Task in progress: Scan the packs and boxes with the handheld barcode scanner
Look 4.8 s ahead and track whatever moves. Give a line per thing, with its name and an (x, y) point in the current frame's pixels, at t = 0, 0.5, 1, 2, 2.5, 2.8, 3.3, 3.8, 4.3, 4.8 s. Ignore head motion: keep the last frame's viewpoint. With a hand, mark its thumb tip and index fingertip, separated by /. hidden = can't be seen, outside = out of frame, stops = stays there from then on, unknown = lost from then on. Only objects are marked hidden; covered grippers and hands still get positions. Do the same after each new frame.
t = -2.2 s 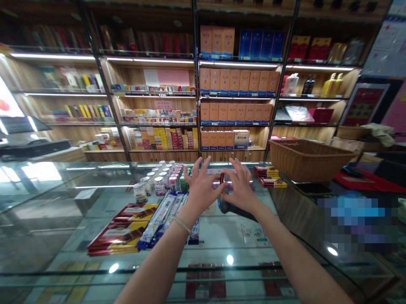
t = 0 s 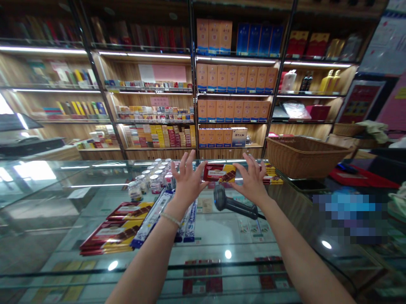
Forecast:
red and yellow chocolate pack: (219, 173) (219, 170) (222, 161) (264, 157) (266, 164) stops
left hand: (207, 183)/(206, 164) (209, 181)/(204, 165) (216, 171)/(207, 158) (260, 165)/(250, 155) (262, 172)/(254, 163) (263, 176)/(256, 167) (264, 179)/(257, 172) (260, 181)/(261, 173) (260, 182)/(261, 177) (259, 183)/(259, 171)
right hand: (231, 181)/(234, 166) (234, 175)/(237, 167) (239, 165)/(238, 158) (281, 163)/(280, 157) (282, 170)/(280, 165) (282, 174)/(279, 171) (280, 177)/(278, 175) (283, 178)/(279, 173) (281, 178)/(278, 175) (279, 178)/(277, 171)

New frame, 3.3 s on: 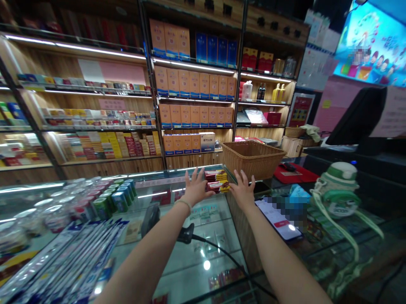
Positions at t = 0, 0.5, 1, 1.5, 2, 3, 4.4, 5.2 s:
left hand: (214, 193)/(209, 185) (210, 196)/(211, 187) (209, 197)/(211, 191) (210, 198)/(209, 184) (206, 198)/(203, 176) (59, 225)/(61, 195) outside outside
right hand: (231, 188)/(230, 186) (233, 189)/(230, 184) (231, 190)/(229, 186) (229, 189)/(227, 183) (224, 191)/(224, 177) (119, 220)/(120, 200) (82, 245)/(67, 244) (84, 246)/(80, 248)

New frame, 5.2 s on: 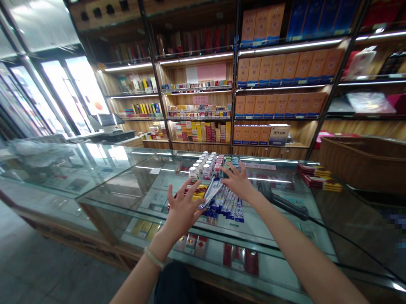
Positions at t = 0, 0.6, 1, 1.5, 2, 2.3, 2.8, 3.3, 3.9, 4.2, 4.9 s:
long blue and white stick pack: (211, 194) (222, 182) (240, 169) (261, 162) (264, 167) (264, 167) stops
left hand: (204, 208)/(205, 203) (209, 189)/(208, 189) (225, 172)/(222, 173) (244, 161)/(241, 161) (250, 166)/(247, 166) (250, 167)/(247, 167) (250, 168)/(248, 168) (258, 175)/(256, 163) (253, 170)/(252, 168) (253, 170)/(252, 169) (257, 175)/(257, 165)
right hand: (224, 183)/(222, 184) (238, 174)/(238, 176) (260, 166)/(258, 168) (282, 162)/(278, 165) (285, 166)/(283, 167) (278, 170)/(281, 161) (275, 172)/(277, 166) (275, 171)/(276, 167) (275, 171)/(275, 169) (273, 173)/(274, 168) (274, 173)/(274, 173)

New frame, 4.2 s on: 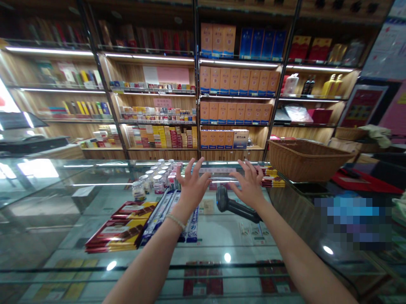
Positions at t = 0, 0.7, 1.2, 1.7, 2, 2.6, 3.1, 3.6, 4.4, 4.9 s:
long blue and white stick pack: (221, 179) (221, 180) (221, 180) (220, 180) (218, 178) (214, 172) (211, 173) stops
dark gray handheld barcode scanner: (234, 205) (234, 205) (234, 205) (234, 205) (234, 205) (230, 204) (233, 198) (233, 195) (233, 195) (229, 203)
left hand: (209, 180)/(208, 179) (214, 185)/(213, 175) (211, 183)/(211, 178) (210, 185)/(211, 178) (206, 182)/(206, 177) (199, 179)/(202, 174) (196, 180)/(199, 174) stops
right hand: (229, 182)/(230, 176) (230, 181)/(230, 182) (227, 184)/(229, 178) (228, 184)/(230, 178) (227, 186)/(227, 168) (226, 213)/(230, 197) (233, 204)/(232, 194) (233, 204)/(235, 190) (232, 204)/(233, 192) (227, 211)/(231, 201)

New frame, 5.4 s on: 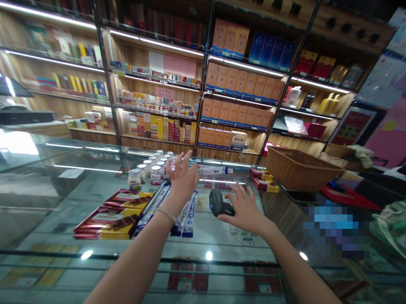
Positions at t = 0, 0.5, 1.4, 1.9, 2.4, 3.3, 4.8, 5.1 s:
long blue and white stick pack: (211, 170) (216, 172) (224, 179) (223, 179) (226, 177) (228, 173) (279, 183) (277, 188)
left hand: (197, 175)/(199, 170) (200, 177)/(201, 171) (210, 182)/(211, 177) (212, 182)/(211, 172) (210, 177)/(209, 172) (207, 174)/(206, 169) (258, 186)/(259, 181) (254, 188)/(259, 183)
right hand: (219, 215)/(226, 199) (229, 179)/(232, 170) (233, 182)/(232, 180) (233, 180)/(232, 181) (234, 180)/(234, 181) (244, 174)/(243, 176) (291, 185)/(289, 185) (289, 189)/(286, 188)

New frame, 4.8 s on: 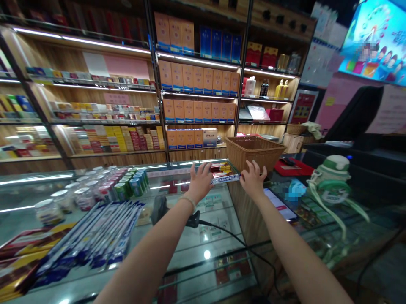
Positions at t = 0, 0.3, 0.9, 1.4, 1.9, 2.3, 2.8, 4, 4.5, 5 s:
long blue and white stick pack: (226, 178) (226, 182) (226, 185) (223, 186) (222, 185) (219, 191) stops
left hand: (211, 184)/(212, 180) (210, 187)/(215, 181) (210, 188)/(213, 184) (215, 193)/(216, 185) (216, 193)/(215, 186) (216, 194)/(214, 178) (200, 184)/(199, 170) (112, 202)/(113, 186) (72, 230)/(76, 216) (62, 251)/(65, 241)
right hand: (242, 176)/(241, 176) (242, 180)/(240, 179) (241, 182)/(238, 182) (232, 187)/(233, 186) (231, 188)/(233, 187) (228, 188)/(228, 174) (226, 184)/(224, 171) (155, 196)/(155, 179) (132, 208)/(136, 192) (112, 215)/(118, 198)

